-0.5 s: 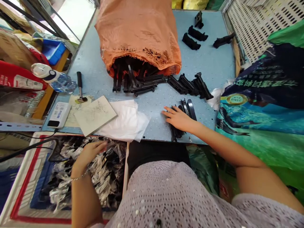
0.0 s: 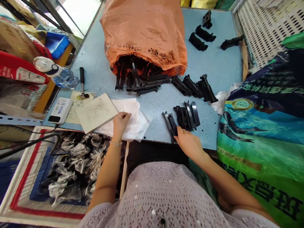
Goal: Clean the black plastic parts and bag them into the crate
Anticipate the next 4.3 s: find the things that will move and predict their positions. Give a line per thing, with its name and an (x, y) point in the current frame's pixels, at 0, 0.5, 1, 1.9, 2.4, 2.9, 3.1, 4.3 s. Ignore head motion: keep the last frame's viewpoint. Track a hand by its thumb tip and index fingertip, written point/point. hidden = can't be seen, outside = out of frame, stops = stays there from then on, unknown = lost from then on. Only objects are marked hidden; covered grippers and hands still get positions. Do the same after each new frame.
black plastic part pair: (170, 127) (137, 121) (131, 121) hidden hidden hidden hidden hidden
black plastic part pair: (182, 118) (182, 118) (182, 118) (151, 110) (134, 102) (128, 128) (124, 137) hidden
small clear plastic bag: hidden hidden hidden (134, 120) (131, 121) (130, 121) (128, 127) hidden
left hand: (127, 115)/(126, 118) (120, 118)/(121, 109) (139, 144)/(145, 134) (132, 116)/(132, 117) (120, 116)/(125, 113) (133, 136)/(139, 123) (130, 141)/(136, 129) (112, 129)/(112, 128)
right hand: (174, 137)/(175, 132) (145, 127)/(141, 127) (138, 135)/(135, 135) (158, 114)/(156, 115) (136, 108)/(135, 112) (136, 126)/(138, 128) (138, 131)/(140, 136) (197, 115)/(195, 109)

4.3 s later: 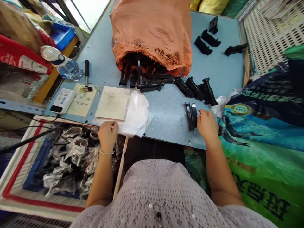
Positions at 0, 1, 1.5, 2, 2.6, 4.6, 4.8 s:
black plastic part pair: (191, 116) (191, 116) (191, 116) (139, 117) (137, 113) hidden hidden
square beige board: (113, 103) (100, 102) stops
left hand: (113, 123)/(113, 123) (118, 115)/(117, 110) (127, 112)/(128, 114) (120, 113)/(117, 114) (120, 114)/(115, 112) unknown
right hand: (197, 116)/(196, 111) (152, 120)/(148, 117) (199, 110)/(186, 107) (150, 122)/(150, 121) (143, 120)/(143, 117) (137, 138)/(137, 137) (141, 136)/(141, 135)

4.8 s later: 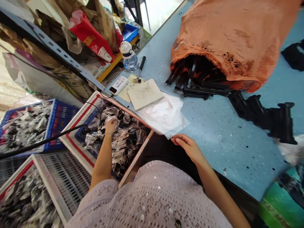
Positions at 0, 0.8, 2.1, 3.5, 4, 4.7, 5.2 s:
black plastic part pair: (241, 106) (209, 121) (274, 146) stops
black plastic part pair: (259, 112) (259, 112) (212, 124) (238, 144) stops
black plastic part pair: (282, 124) (282, 124) (282, 124) (211, 128) (195, 133) (222, 143) (222, 143)
black plastic part pair: hidden (210, 93) (210, 93) (210, 93) (211, 94) (210, 121) (193, 128)
left hand: (115, 123)/(115, 122) (216, 119)/(209, 113) (224, 122)/(214, 109) (228, 122)/(220, 115) (201, 130)/(191, 116) (207, 115)/(204, 116) (195, 121)/(187, 112)
right hand: (172, 139)/(170, 138) (219, 127)/(214, 126) (229, 124)/(224, 122) (239, 116)/(225, 123) (211, 102)/(206, 99) (209, 107)/(205, 113) (203, 108)/(199, 107)

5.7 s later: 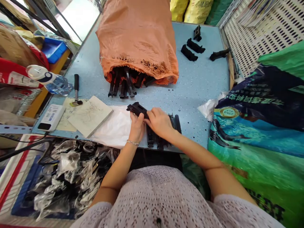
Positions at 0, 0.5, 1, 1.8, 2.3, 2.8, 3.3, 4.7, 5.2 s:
black plastic part pair: (151, 136) (151, 136) (151, 136) (151, 136) (151, 136) (151, 136) (154, 131) (115, 134) hidden
black plastic part pair: (139, 111) (135, 124) (147, 129) (136, 112) (125, 134) (96, 159) hidden hidden hidden
small clear plastic bag: hidden hidden hidden (120, 127) (120, 127) (98, 157) hidden hidden hidden
small clear plastic bag: hidden hidden hidden hidden hidden hidden (121, 126) (116, 130) (38, 197)
left hand: (139, 114)/(136, 109) (134, 115)/(138, 119) (145, 123)/(146, 124) (115, 126)/(110, 127) (105, 133)/(108, 123) (95, 182)/(101, 170) (79, 158)/(77, 165) (113, 150)/(117, 141) (57, 185)/(48, 193)
right hand: (144, 117)/(146, 114) (137, 132)/(141, 131) (169, 128)/(166, 121) (133, 124)/(131, 127) (129, 138)/(130, 145) (131, 157)/(127, 154) (156, 123)/(152, 125) (122, 155)/(115, 141) (170, 129)/(159, 129)

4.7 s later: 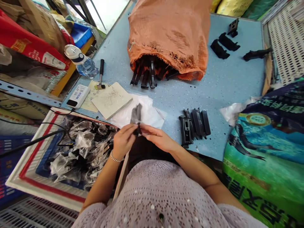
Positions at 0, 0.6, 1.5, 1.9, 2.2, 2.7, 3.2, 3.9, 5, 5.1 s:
black plastic part pair: (197, 124) (197, 124) (197, 124) (197, 124) (197, 124) (197, 124) (173, 117) (147, 108) hidden hidden
black plastic part pair: (187, 129) (187, 129) (144, 115) (144, 113) (121, 136) hidden hidden hidden hidden hidden
small clear plastic bag: (137, 116) (61, 162) hidden hidden hidden hidden hidden hidden hidden hidden
small clear plastic bag: hidden hidden (137, 116) (144, 110) (124, 134) (59, 164) hidden hidden hidden hidden
small clear plastic bag: hidden hidden hidden hidden hidden hidden (139, 114) (144, 107) hidden hidden
left hand: (132, 134)/(136, 126) (75, 156)/(68, 161) (125, 111)/(129, 108) (144, 134)/(151, 122) (107, 148)/(107, 135) (83, 149)/(78, 152) (134, 115)/(132, 116) (142, 129)/(151, 120) unknown
right hand: (141, 139)/(135, 126) (188, 125)/(176, 123) (147, 123)/(146, 112) (144, 131)/(140, 119) (147, 144)/(137, 140) (191, 115)/(182, 115) (176, 123)/(176, 114) (145, 118)/(142, 116) (201, 115)/(193, 115) (200, 118)/(196, 116)

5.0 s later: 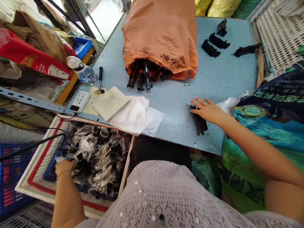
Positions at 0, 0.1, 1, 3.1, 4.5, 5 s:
black plastic part pair: (199, 121) (199, 121) (145, 108) hidden hidden hidden
black plastic part: hidden hidden hidden hidden (179, 92) (173, 118)
black plastic part: hidden hidden hidden hidden (170, 94) (180, 96)
right hand: (196, 112)/(189, 113) (196, 115)/(192, 113) (149, 122)/(149, 114) (147, 128)/(147, 126) (179, 99)/(181, 96) (181, 110)/(177, 111)

